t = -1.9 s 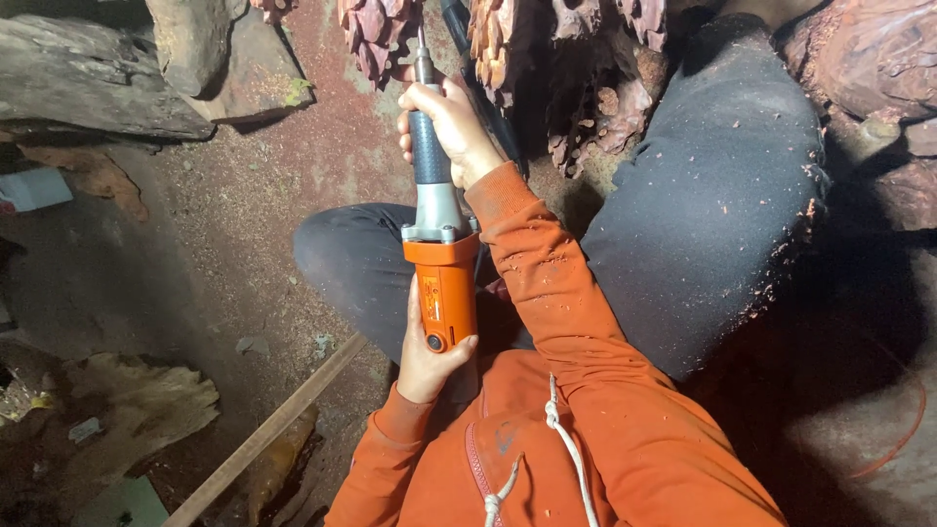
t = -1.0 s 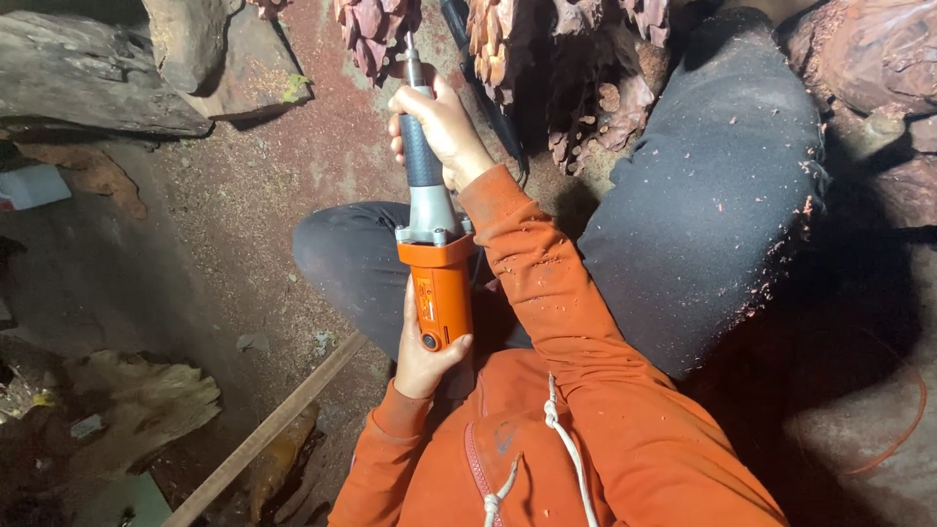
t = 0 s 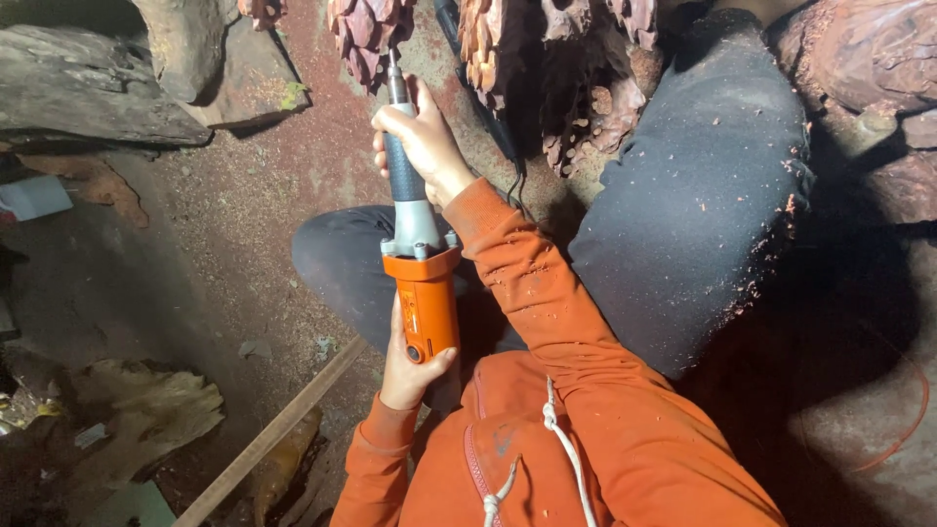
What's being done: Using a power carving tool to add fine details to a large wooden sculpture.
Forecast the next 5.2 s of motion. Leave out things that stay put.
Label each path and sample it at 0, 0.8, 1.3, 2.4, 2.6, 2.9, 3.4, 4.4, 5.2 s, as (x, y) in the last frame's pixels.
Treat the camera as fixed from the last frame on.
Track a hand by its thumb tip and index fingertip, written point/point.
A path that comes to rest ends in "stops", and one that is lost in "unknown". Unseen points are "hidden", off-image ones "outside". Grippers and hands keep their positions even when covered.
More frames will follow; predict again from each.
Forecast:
orange and grey power carving grinder: (419, 258) (428, 250) (428, 251) (428, 251) (427, 256) (428, 256) (426, 258) (426, 256) (437, 244)
left hand: (451, 353)/(412, 285) (458, 341)/(413, 275) (460, 340)/(415, 275) (460, 342)/(416, 276) (460, 343)/(415, 277) (460, 343)/(417, 277) (461, 344)/(417, 278) (461, 342)/(418, 277) (468, 335)/(423, 268)
right hand: (380, 121)/(395, 71) (389, 107)/(395, 104) (389, 111)/(395, 99) (388, 115)/(394, 99) (385, 117)/(394, 102) (387, 119)/(393, 102) (387, 121)/(392, 98) (386, 122)/(392, 100) (401, 103)/(398, 90)

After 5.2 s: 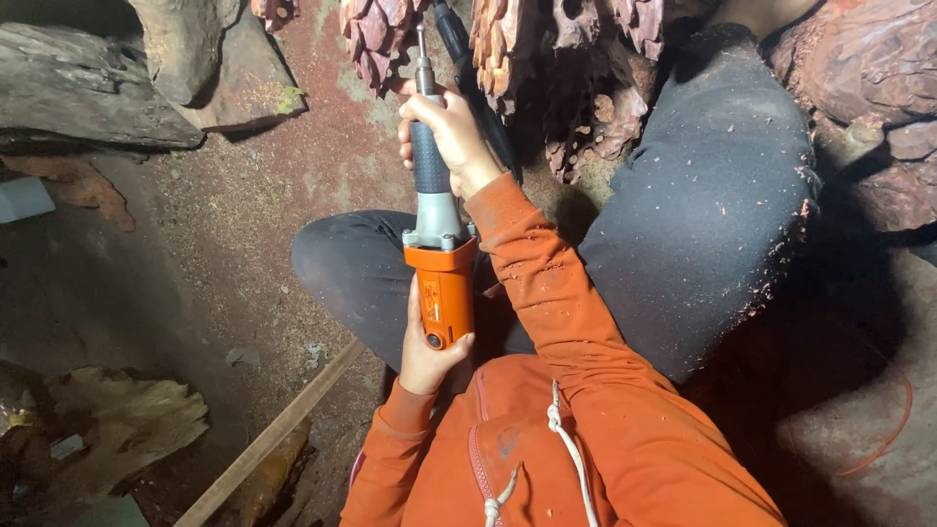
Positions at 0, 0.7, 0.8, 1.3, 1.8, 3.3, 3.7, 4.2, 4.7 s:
right hand: (406, 108)/(403, 96) (410, 83)/(408, 93) (409, 81)/(410, 89) (405, 90)/(409, 95) (400, 95)/(407, 92) (404, 102)/(409, 93) (409, 100)/(407, 87) (398, 99)/(404, 95) (400, 92)/(405, 93)

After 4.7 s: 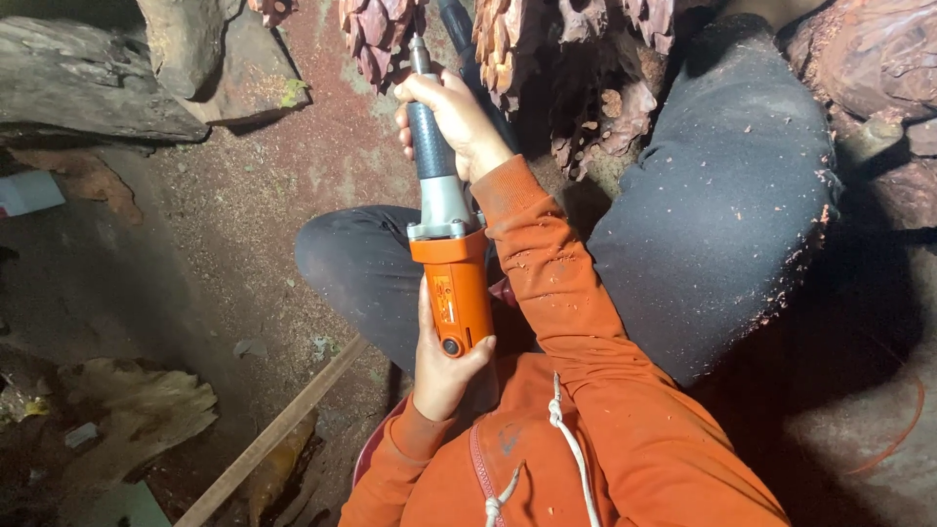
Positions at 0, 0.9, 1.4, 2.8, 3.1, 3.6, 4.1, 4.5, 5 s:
orange and grey power carving grinder: (447, 240) (441, 248) (439, 245) (437, 247) (432, 261) (428, 262) (430, 263) (432, 258) (420, 244)
left hand: (489, 345)/(432, 274) (484, 349)/(428, 284) (485, 349)/(427, 284) (487, 381)/(416, 292) (461, 383)/(407, 297) (450, 369)/(409, 287) (456, 364)/(411, 287) (471, 365)/(417, 288) (468, 368)/(404, 280)
right hand: (403, 88)/(408, 88) (398, 107)/(399, 86) (395, 103)/(397, 88) (402, 90)/(399, 91) (407, 111)/(402, 81) (409, 117)/(416, 111) (403, 115)/(408, 110) (396, 110)/(398, 105) (387, 90)/(383, 94)

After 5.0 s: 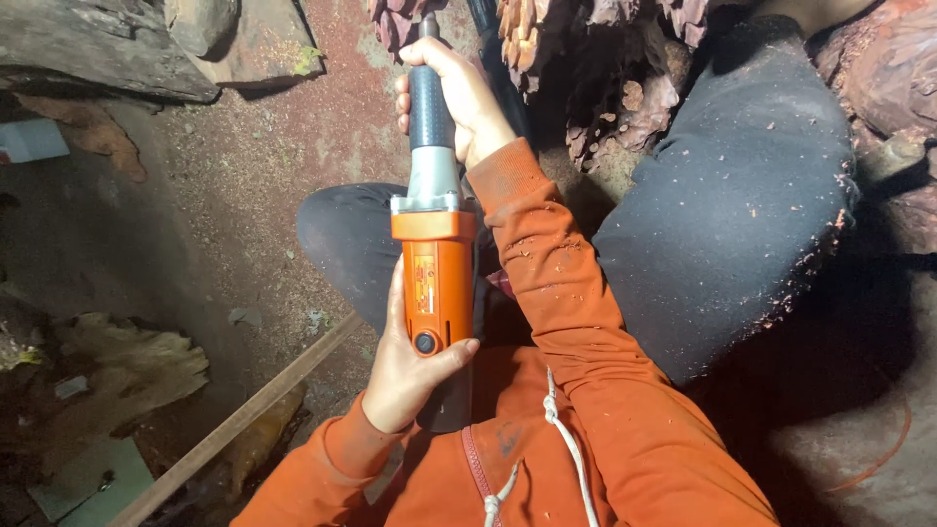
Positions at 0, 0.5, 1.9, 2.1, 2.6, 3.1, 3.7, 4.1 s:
orange and grey power carving grinder: (432, 218) (422, 220) (423, 241) (432, 237) (439, 232) stops
left hand: (471, 349)/(412, 254) (451, 363)/(392, 264) (449, 365)/(399, 272) (456, 348)/(408, 264) (464, 337)/(418, 257) (459, 339)/(416, 258) (460, 336)/(417, 258) (462, 330)/(417, 252)
right hand: (412, 55)/(407, 59) (414, 54)/(406, 60) (414, 75)/(411, 78) (420, 73)/(420, 74) (423, 71)/(427, 70) (421, 76)/(425, 74) (420, 81)/(425, 71) (434, 77)/(432, 49)

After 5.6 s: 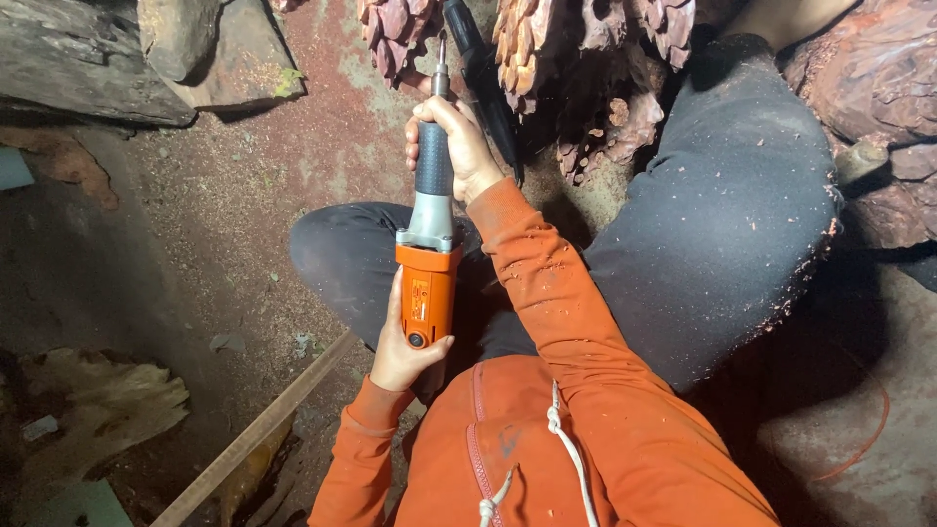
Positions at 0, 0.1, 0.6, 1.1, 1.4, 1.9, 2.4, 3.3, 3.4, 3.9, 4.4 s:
orange and grey power carving grinder: (427, 249) (426, 250) (425, 253) (424, 254) (426, 252) (427, 255) (435, 255) (454, 217) (455, 220) (467, 226) (449, 242)
left hand: (446, 342)/(403, 268) (444, 344)/(403, 270) (457, 343)/(400, 271) (454, 343)/(398, 272) (458, 341)/(401, 270) (457, 342)/(401, 272) (468, 354)/(415, 281) (529, 365)/(420, 269) (532, 371)/(422, 274) (543, 375)/(437, 285) (487, 388)/(413, 284)
right hand: (425, 108)/(420, 101) (422, 108)/(417, 102) (408, 113)/(416, 110) (407, 115)/(416, 110) (410, 116)/(417, 111) (407, 121)/(414, 113) (409, 108)/(409, 106) (400, 59)/(398, 82) (400, 63)/(399, 81) (419, 65)/(415, 82) (423, 87)/(419, 88)

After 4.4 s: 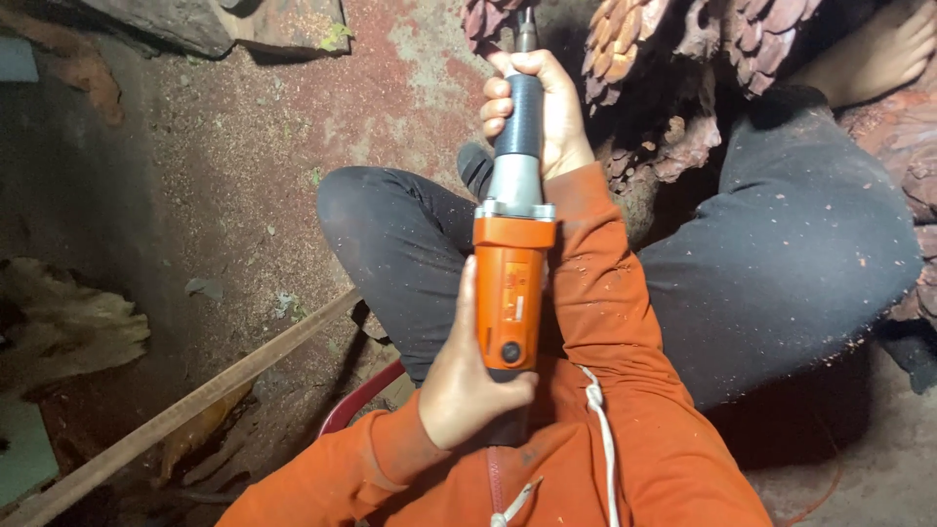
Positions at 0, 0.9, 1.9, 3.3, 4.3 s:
orange and grey power carving grinder: (514, 225) (493, 203) (491, 207) (489, 210) (508, 204)
left hand: (528, 379)/(471, 259) (480, 327)/(448, 224) (476, 325)/(447, 225) (478, 319)/(450, 226) (500, 333)/(459, 226)
right hand: (521, 64)/(513, 65) (544, 30)/(535, 32) (542, 39)/(537, 42) (531, 51)/(529, 51) (549, 33)/(546, 32)

